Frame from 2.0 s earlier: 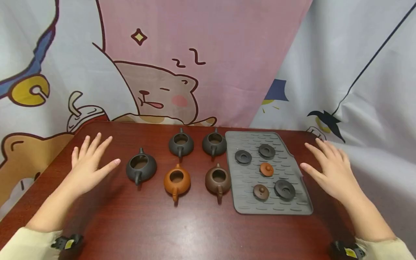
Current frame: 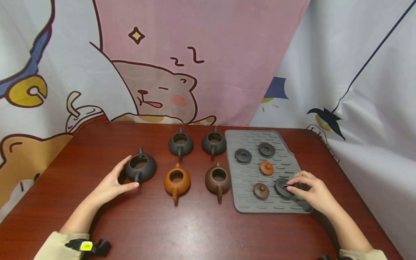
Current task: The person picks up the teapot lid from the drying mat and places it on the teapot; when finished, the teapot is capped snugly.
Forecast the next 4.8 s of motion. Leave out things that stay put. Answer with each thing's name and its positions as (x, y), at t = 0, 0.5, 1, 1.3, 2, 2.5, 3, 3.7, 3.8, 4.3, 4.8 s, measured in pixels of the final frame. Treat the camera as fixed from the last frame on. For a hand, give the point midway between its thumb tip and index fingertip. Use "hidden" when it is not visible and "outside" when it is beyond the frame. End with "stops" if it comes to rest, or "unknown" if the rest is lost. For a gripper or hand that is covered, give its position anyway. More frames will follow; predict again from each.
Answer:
dark gray teapot lid: (285, 188) (285, 188) (287, 184) (282, 181) (262, 175) (242, 173) (216, 176) (181, 178) (177, 177) (156, 167) (144, 159)
right hand: (293, 188) (293, 188) (295, 184) (290, 182) (270, 176) (249, 174) (223, 176) (187, 176) (183, 175) (162, 165) (149, 156)

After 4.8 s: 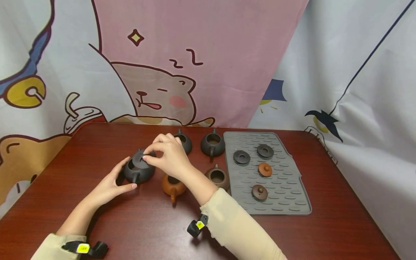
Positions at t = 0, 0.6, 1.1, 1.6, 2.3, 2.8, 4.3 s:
right hand: (147, 157) (143, 152) (141, 155) (139, 161) (140, 156) (143, 154) (231, 164)

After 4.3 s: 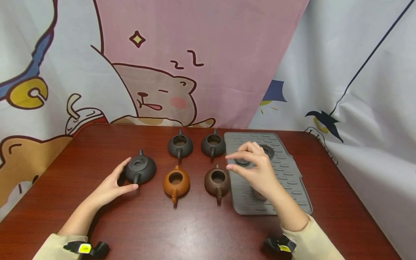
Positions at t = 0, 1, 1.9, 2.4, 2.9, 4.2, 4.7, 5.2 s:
orange teapot lid: (266, 170) (266, 170) (266, 170) (266, 169) (265, 170) (257, 167) (245, 165) (227, 164)
left hand: (138, 172) (139, 165) (160, 175) (173, 182) (177, 185) stops
right hand: (232, 164) (273, 158) (274, 167) (273, 169) (273, 169) (265, 167) (252, 167) (233, 166)

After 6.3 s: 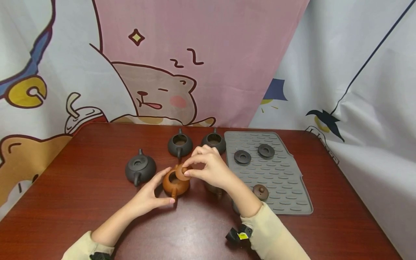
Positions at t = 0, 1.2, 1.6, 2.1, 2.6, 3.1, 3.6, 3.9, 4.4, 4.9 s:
orange teapot lid: (183, 172) (176, 176) stops
left hand: (177, 184) (177, 184) (176, 184) (177, 184) (177, 180) (183, 178) (203, 181) (216, 182) stops
right hand: (188, 172) (178, 177) (178, 176) (186, 175) (207, 175) (239, 179) (264, 185) (268, 187) (269, 189) (267, 190)

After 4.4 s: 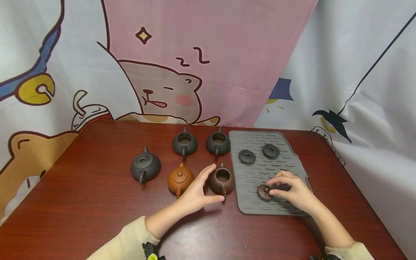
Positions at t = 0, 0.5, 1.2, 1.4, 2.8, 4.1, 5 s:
brown teapot lid: (265, 192) (265, 192) (264, 189) (264, 187) (229, 171) (223, 175) (223, 175)
right hand: (274, 190) (272, 191) (272, 187) (271, 186) (236, 171) (228, 173) (249, 156)

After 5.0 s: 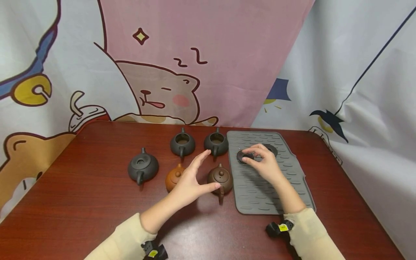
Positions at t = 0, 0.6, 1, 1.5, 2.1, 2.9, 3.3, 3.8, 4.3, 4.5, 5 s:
dark gray teapot lid: (244, 157) (244, 157) (244, 157) (245, 157) (245, 156) (232, 147) (221, 143) (203, 139) (189, 136) (186, 135) (183, 135)
left hand: (219, 167) (200, 148) (188, 141) (185, 139) (183, 143) (183, 144) unknown
right hand: (247, 156) (252, 153) (251, 153) (251, 154) (251, 153) (238, 145) (226, 139) (208, 135) (194, 132) (191, 131) (187, 131)

